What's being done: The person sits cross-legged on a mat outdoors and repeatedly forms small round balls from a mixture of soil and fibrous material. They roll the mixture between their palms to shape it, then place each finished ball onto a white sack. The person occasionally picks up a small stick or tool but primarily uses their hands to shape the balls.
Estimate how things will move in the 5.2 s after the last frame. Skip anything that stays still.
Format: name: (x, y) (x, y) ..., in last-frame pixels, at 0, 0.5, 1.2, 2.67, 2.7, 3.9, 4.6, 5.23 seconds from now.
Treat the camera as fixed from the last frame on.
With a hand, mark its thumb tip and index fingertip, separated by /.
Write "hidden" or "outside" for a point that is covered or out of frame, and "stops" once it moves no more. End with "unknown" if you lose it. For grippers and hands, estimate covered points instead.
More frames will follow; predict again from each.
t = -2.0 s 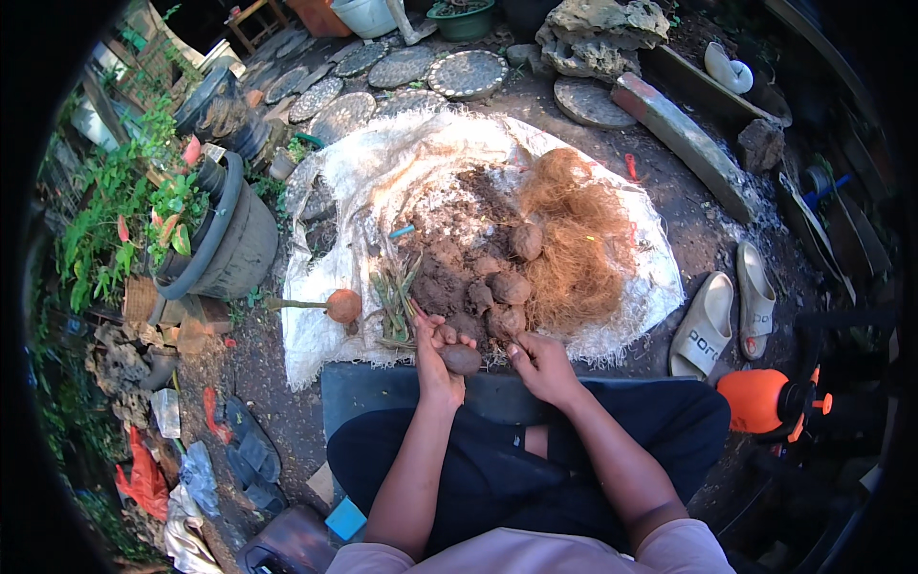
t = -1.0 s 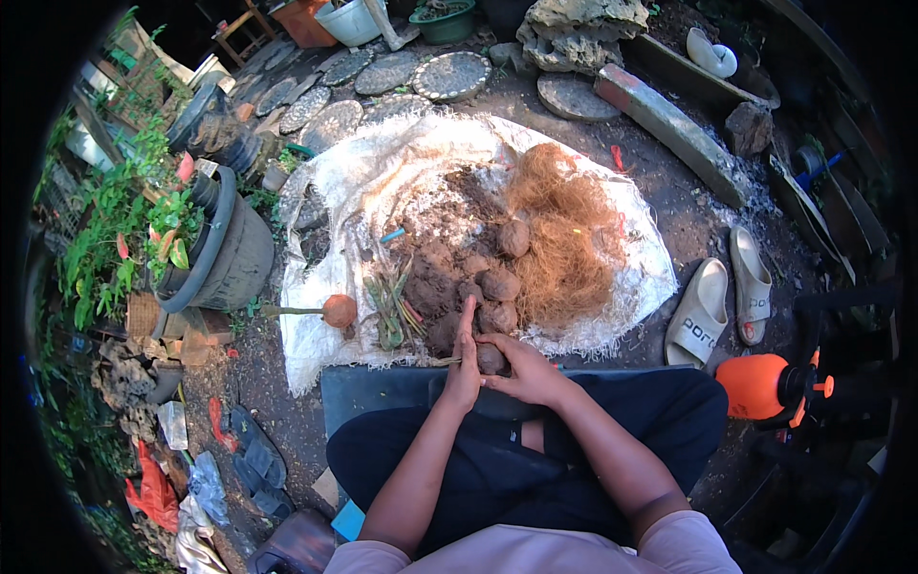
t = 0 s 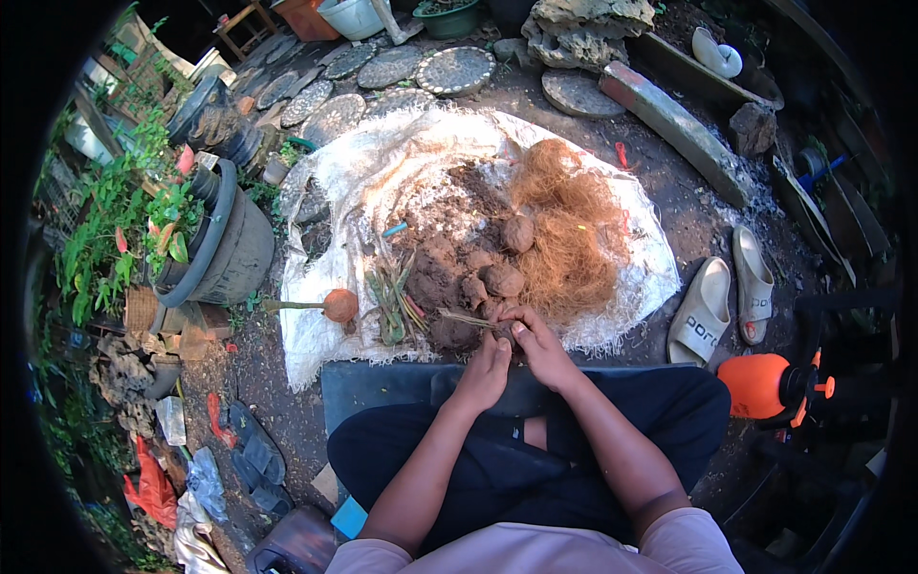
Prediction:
soil ball with green plant stem: (503, 334) (505, 342) (513, 343) (539, 349) (532, 350) (350, 341) (456, 333) (473, 349)
rounded lump of damp soil: (501, 313) (501, 313) (501, 313) (501, 313) (501, 313) (490, 289) (487, 291) (517, 318)
left hand: (505, 339)/(493, 311) (510, 346)/(498, 323) (524, 355)/(510, 333) (486, 328)/(499, 292) (481, 328)/(494, 290) (325, 321)/(330, 312) (468, 300)/(478, 301) (484, 321)/(497, 337)
right hand: (514, 326)/(502, 319) (535, 339)/(503, 327) (517, 331)/(508, 322) (563, 290)/(530, 327) (554, 292)/(522, 329) (491, 298)/(488, 279) (483, 327)/(482, 273) (509, 303)/(503, 299)

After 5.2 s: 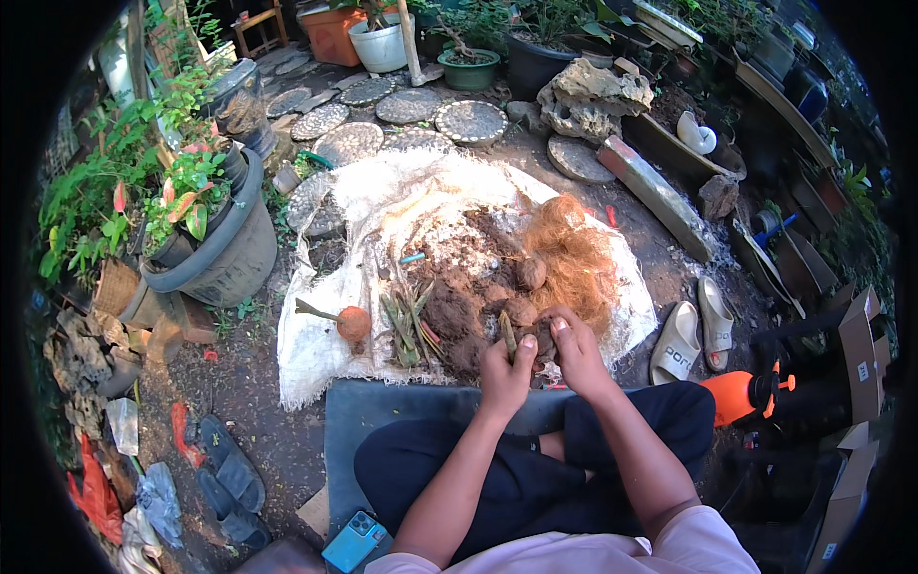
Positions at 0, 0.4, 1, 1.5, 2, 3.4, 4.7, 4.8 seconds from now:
soil ball with green plant stem: (514, 362) (514, 371) (504, 383) (480, 359) (533, 391) (511, 362) (505, 375) (505, 375)
rounded lump of damp soil: (545, 339) (552, 346) (514, 341) stops
left hand: (529, 335)/(533, 352) (536, 348)/(533, 358) (525, 363)/(526, 380) (480, 319)/(489, 341) (526, 350)/(550, 382) (499, 340)/(507, 340) (487, 332)/(496, 355) (487, 332)/(495, 355)
right hand: (554, 319)/(541, 319) (561, 324)/(532, 335) (586, 361)/(579, 351) (548, 320)/(546, 303) (549, 379)/(543, 360) (546, 350)/(539, 335) (530, 368)/(531, 368) (532, 368)/(534, 369)

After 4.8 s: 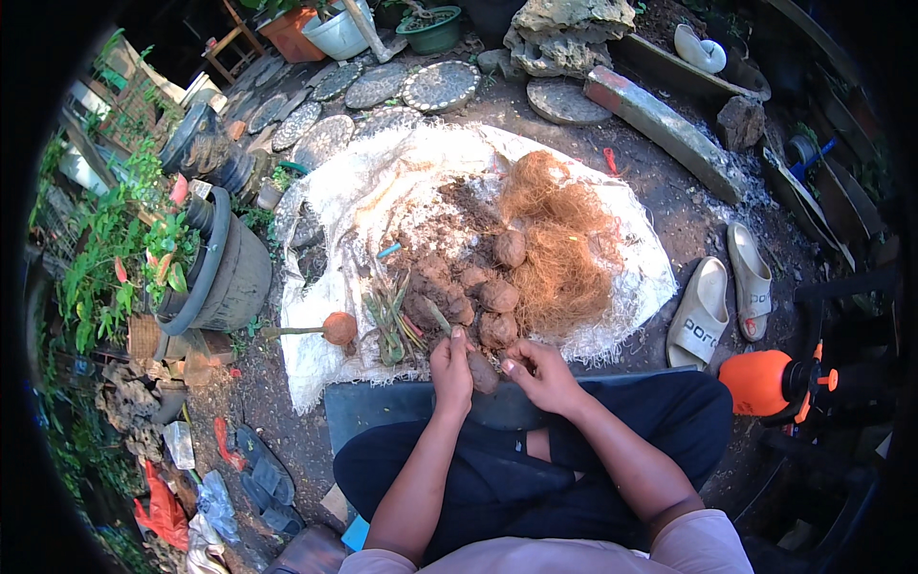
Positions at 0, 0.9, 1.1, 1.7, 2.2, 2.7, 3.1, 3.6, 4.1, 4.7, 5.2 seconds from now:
soil ball with green plant stem: (480, 372) (479, 368) (480, 369) (488, 379) (505, 352) (508, 355) (515, 360) (542, 334) (533, 353) (527, 367) (531, 358)
left hand: (456, 328)/(469, 351) (455, 327)/(468, 350) (459, 329)/(471, 351) (462, 343)/(479, 361) (505, 361)/(508, 331) (511, 371)/(501, 332) (539, 385)/(507, 335) (452, 329)/(440, 311) (527, 370)/(517, 358) (526, 366)/(523, 384) (532, 379)/(509, 369)
right hand: (505, 366)/(511, 365) (505, 376)/(504, 354) (493, 396)/(494, 368) (483, 407)/(488, 358) (511, 363)/(504, 341) (525, 354)/(505, 340) (528, 345)/(506, 344) (522, 349)/(539, 320) (521, 367)/(535, 339) (531, 364)/(530, 344) (516, 367)/(523, 347)

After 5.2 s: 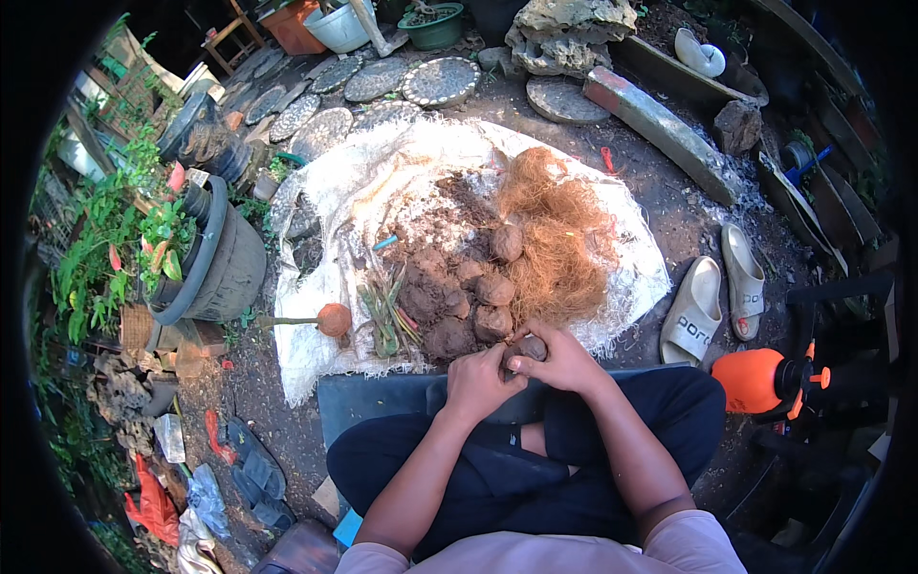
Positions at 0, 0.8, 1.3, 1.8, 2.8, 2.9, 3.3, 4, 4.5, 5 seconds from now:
soil ball with green plant stem: (526, 352) (521, 358) (517, 378) (497, 393) (586, 467) (585, 472) (707, 471) (718, 513) (659, 545) (504, 411)
left hand: (527, 373)/(504, 362) (538, 380)/(506, 355) (530, 394)/(518, 368) (529, 411)/(504, 378) (579, 470)/(580, 439) (572, 458)/(574, 421) (568, 482)/(520, 435) (570, 485)/(568, 453) (552, 491)/(564, 444) (504, 408)/(509, 386)
right hand: (512, 359)/(519, 340) (531, 334)/(531, 347) (532, 369)/(531, 356) (633, 336)/(646, 310) (579, 480)/(577, 428) (575, 482)/(586, 427) (711, 468)/(703, 448) (751, 510)/(723, 485) (666, 561)/(641, 536) (528, 517)/(509, 455)

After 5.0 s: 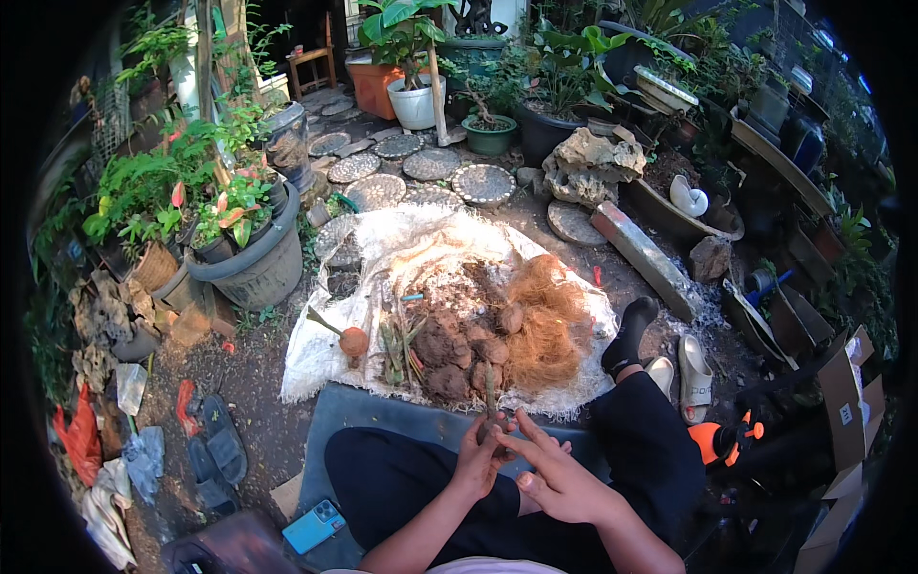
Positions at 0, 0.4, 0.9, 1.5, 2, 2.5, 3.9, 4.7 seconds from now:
soil ball with green plant stem: (492, 430) (451, 344) (432, 327) (433, 324) (445, 341) (444, 335) (453, 336) (404, 330)
left hand: (495, 424)/(498, 414) (465, 345)/(454, 327) (423, 322)/(436, 315) (439, 324)/(436, 306) (463, 345)/(454, 329) (458, 335)/(456, 325) (442, 319)/(451, 320) (391, 305)/(399, 316)
right hand: (517, 479)/(505, 438) (601, 385)/(593, 367) (523, 385)/(520, 383) (501, 384)/(501, 377) (491, 382)/(488, 375) (489, 387)/(489, 381) (497, 375)/(498, 371) (462, 365)/(462, 341)

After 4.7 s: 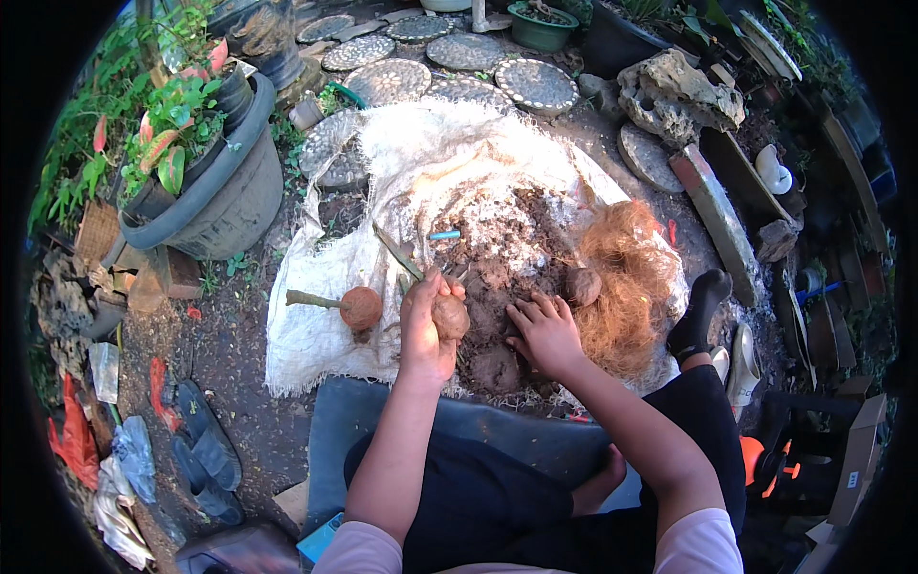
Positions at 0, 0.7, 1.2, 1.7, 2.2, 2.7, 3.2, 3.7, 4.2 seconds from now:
soil ball with green plant stem: (449, 317) (440, 309) (539, 362) (537, 370) (553, 397) (548, 409) (501, 390) (454, 350) (480, 364)
rounded lump of damp soil: (548, 360) (546, 357) (604, 355) (594, 356) (601, 375) (592, 379) (597, 386) (551, 372) (551, 372)
small chunk of damp soil: hidden hidden hidden hidden hidden hidden hidden (671, 324) (584, 374)
left hand: (429, 275)/(439, 291) (422, 265)/(435, 270) (575, 348)/(577, 326) (577, 358)/(564, 353) (591, 393)/(578, 404) (578, 393)/(570, 416) (554, 402)/(529, 393) (486, 339)/(478, 355) (516, 357)/(505, 365)
right hand: (511, 338)/(512, 304) (530, 322)/(523, 304) (613, 324)/(590, 320) (587, 376)/(605, 352) (597, 380)/(626, 386) (598, 358)/(578, 390) (615, 385)/(636, 396) (685, 321)/(671, 349) (566, 384)/(564, 364)

